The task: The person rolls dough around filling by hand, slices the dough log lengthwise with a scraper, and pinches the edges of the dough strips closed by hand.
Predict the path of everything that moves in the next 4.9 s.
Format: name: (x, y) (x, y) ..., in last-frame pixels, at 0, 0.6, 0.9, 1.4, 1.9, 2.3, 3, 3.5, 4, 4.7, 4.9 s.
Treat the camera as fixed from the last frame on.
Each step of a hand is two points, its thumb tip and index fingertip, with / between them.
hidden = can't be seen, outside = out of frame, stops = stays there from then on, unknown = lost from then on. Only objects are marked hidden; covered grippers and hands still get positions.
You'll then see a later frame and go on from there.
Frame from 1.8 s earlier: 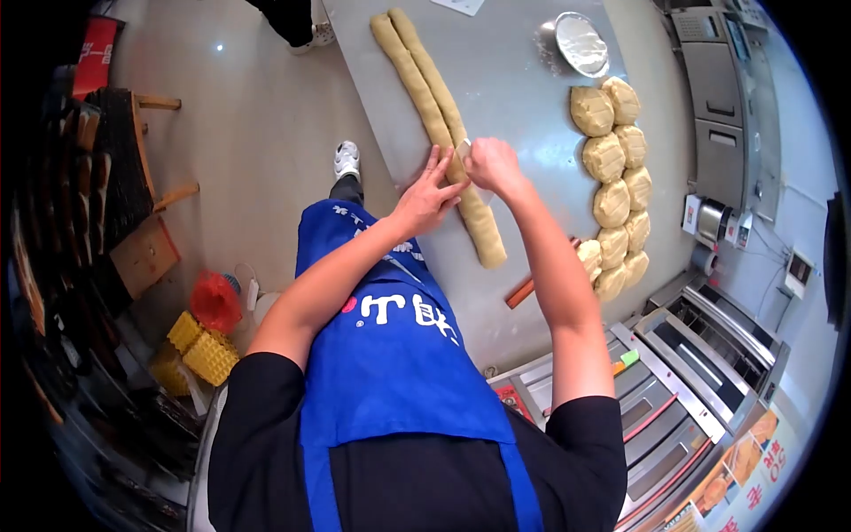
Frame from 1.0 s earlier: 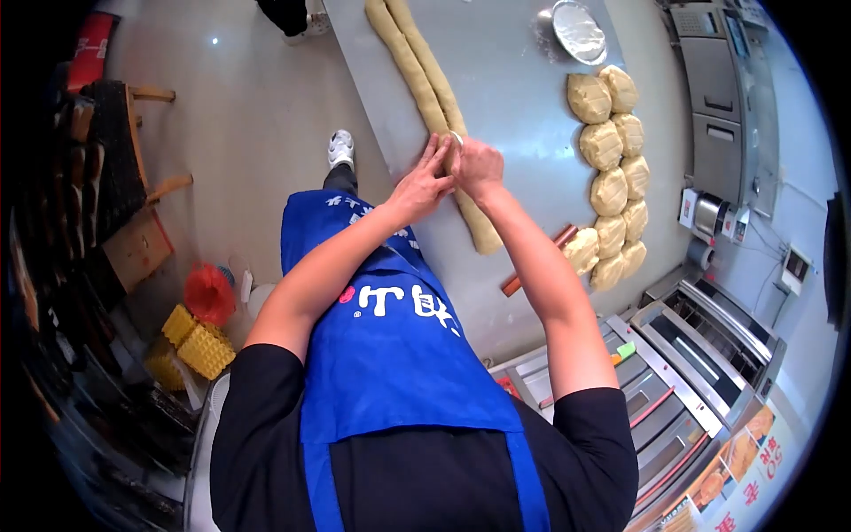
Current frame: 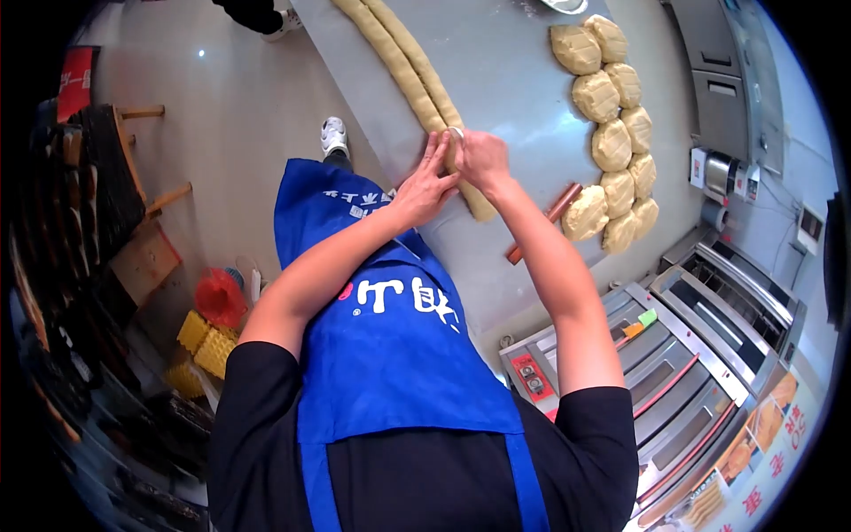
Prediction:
white plastic dough scraper: (457, 141) (471, 160) (473, 169) (475, 177) (481, 182) (503, 222) (488, 213) (497, 255) (438, 243) (340, 75) (306, 27)
long filled dough strip: (420, 65) (429, 76) (428, 77) (430, 82) (429, 79) (439, 94) (437, 88) (435, 76) (439, 85) (419, 66) (420, 70)
long filled dough strip: (403, 73) (412, 86) (412, 87) (415, 93) (412, 89) (422, 103) (420, 98) (417, 86) (421, 92) (401, 73) (403, 76)
left hand: (454, 189)/(465, 175) (469, 221)/(485, 203) (469, 224)/(488, 206) (469, 224)/(480, 211) (467, 236)/(484, 213) (464, 244)/(488, 215) (459, 242)/(484, 216) (469, 201)/(492, 166) outside outside outside
right hand: (454, 142)/(461, 147) (477, 167)/(482, 165) (481, 170)/(485, 172) (475, 178)/(481, 182) (481, 185)/(486, 186) (511, 221)/(513, 224) (493, 221)/(497, 225) (515, 258)/(518, 254) (449, 242)/(449, 248) (352, 65)/(358, 75) (311, 14)/(320, 25)

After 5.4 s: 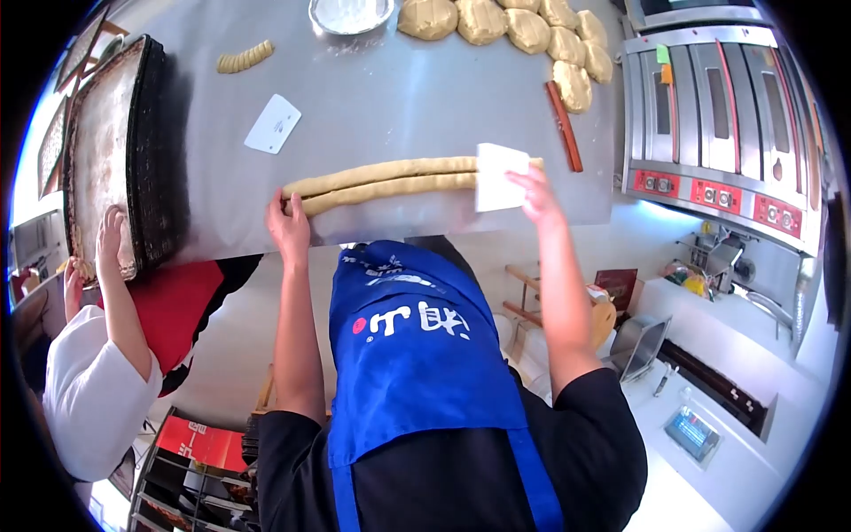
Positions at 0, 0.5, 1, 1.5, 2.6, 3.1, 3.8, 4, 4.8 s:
white plastic dough scraper: (503, 177) (525, 145) (384, 146) (302, 122) (328, 75) stops
left hand: (294, 194)/(277, 189) (299, 187)/(275, 191) (269, 190)/(283, 189) (273, 194)/(277, 190) (247, 129)/(257, 119) (414, 76)/(448, 87) (506, 175)/(483, 157) (503, 180)/(484, 162) (461, 167)/(458, 152)
right hand: (509, 174)/(504, 166) (529, 143)/(526, 132) (379, 141)/(384, 132) (301, 116)/(305, 107) (313, 30)/(333, 3) (441, 84)/(441, 71) (521, 175)/(520, 159) (518, 172)/(514, 157) (480, 146)/(473, 137)

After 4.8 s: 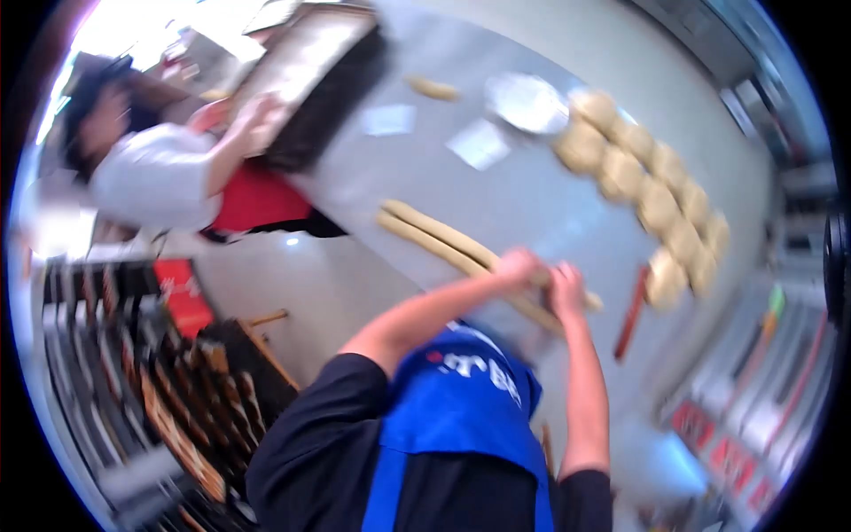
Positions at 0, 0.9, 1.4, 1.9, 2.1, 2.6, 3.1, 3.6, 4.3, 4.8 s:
long filled dough strip: (495, 262) (492, 252) (487, 250) (493, 237) (493, 237) (495, 231) (495, 230) (495, 231) (509, 234) (509, 234)
long filled dough strip: (473, 269) (473, 269) (473, 269) (473, 269) (473, 269) (473, 269) (473, 269) (473, 269) (485, 282) (484, 277)
left hand: (525, 286)/(531, 273) (507, 254)/(506, 245) (492, 250)/(494, 238) (469, 245)/(467, 220) (463, 241)/(464, 218) (439, 226)/(437, 205) (421, 222)/(422, 200) (413, 193)/(419, 176) (502, 289)/(507, 273) (560, 340)/(568, 331)
right hand: (549, 279)/(548, 268) (515, 259)/(517, 241) (496, 248)/(498, 233) (485, 235)/(488, 217) (477, 237)/(477, 215) (459, 224)/(462, 202) (441, 214)/(439, 202) (440, 193)/(442, 180) (591, 351)/(599, 340) (572, 348)/(581, 339)

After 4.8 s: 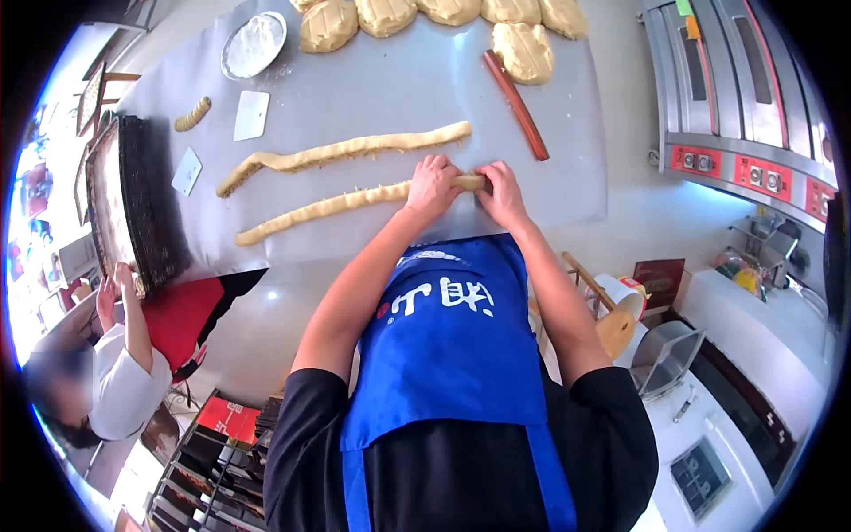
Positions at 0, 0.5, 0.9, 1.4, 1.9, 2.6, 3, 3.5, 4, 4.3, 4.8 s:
left hand: (460, 192)/(460, 176) (456, 201)/(459, 181) (465, 200)/(463, 180) (467, 190)/(463, 181) (478, 192)/(472, 186) (477, 189)/(474, 177) (475, 191)/(476, 167) (450, 201)/(450, 182) (445, 188)/(440, 179) (443, 194)/(442, 182) (431, 201)/(429, 181)
right hand: (480, 188)/(478, 174) (476, 199)/(472, 179) (481, 192)/(476, 178) (480, 188)/(479, 177) (483, 194)/(483, 188) (483, 187)/(484, 182) (481, 193)/(481, 184) (460, 199)/(459, 183) (453, 196)/(451, 186) stops

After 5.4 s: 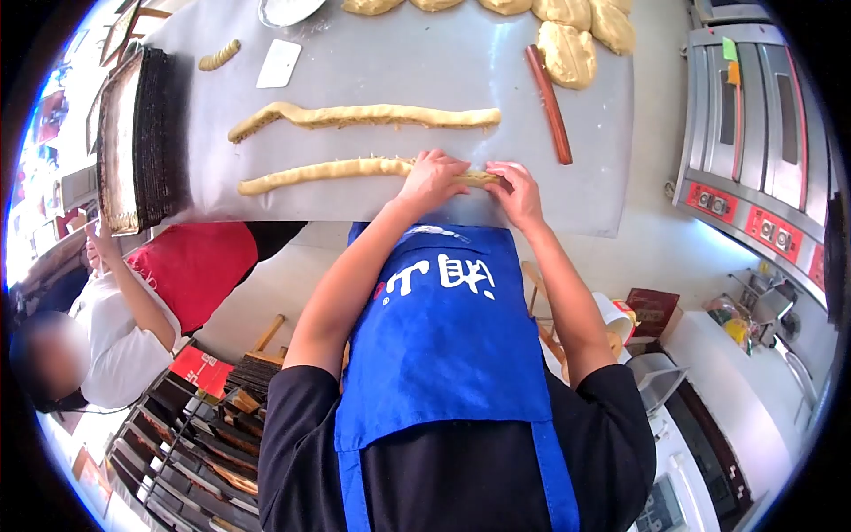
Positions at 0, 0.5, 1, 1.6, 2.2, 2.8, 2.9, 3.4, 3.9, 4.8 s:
long filled dough strip: (372, 166) (374, 166) (378, 166) (370, 167) (360, 168) (360, 168) (359, 169) (355, 170) (352, 172) (348, 176)
left hand: (466, 187)/(469, 164) (477, 182)/(476, 174) (467, 180)/(463, 155) (424, 188)/(426, 167) (411, 185)/(413, 168) (397, 184)/(399, 160) (395, 189)/(396, 164) (385, 187)/(386, 164) (370, 184)/(372, 163) (348, 188)/(350, 165)
right hand: (486, 186)/(490, 169) (485, 179)/(487, 172) (491, 182)/(491, 173) (442, 186)/(445, 171) (425, 185)/(431, 167) (412, 184)/(414, 169) (407, 180)/(411, 166) (393, 183)/(395, 169) (380, 185)/(380, 171) (354, 187)/(355, 169)

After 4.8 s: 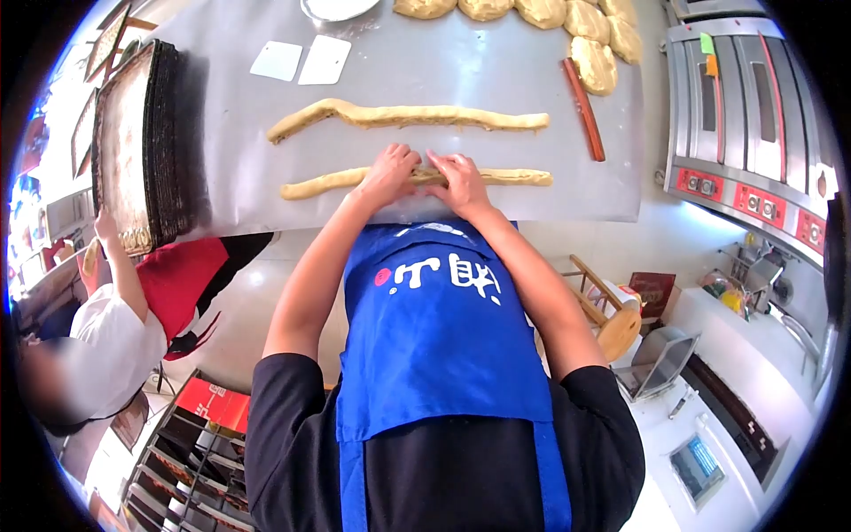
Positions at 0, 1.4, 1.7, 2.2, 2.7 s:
long filled dough strip: (418, 176) (430, 178) (432, 177) (412, 181) (389, 181)
left hand: (415, 188)/(418, 164) (379, 188)/(386, 167) (377, 196)/(378, 177) (376, 196)/(368, 176) (355, 192)/(356, 176)
right hand: (427, 186)/(427, 168) (392, 192)/(391, 180) (391, 190)/(395, 187) (378, 194)/(379, 181) (367, 191)/(363, 176)

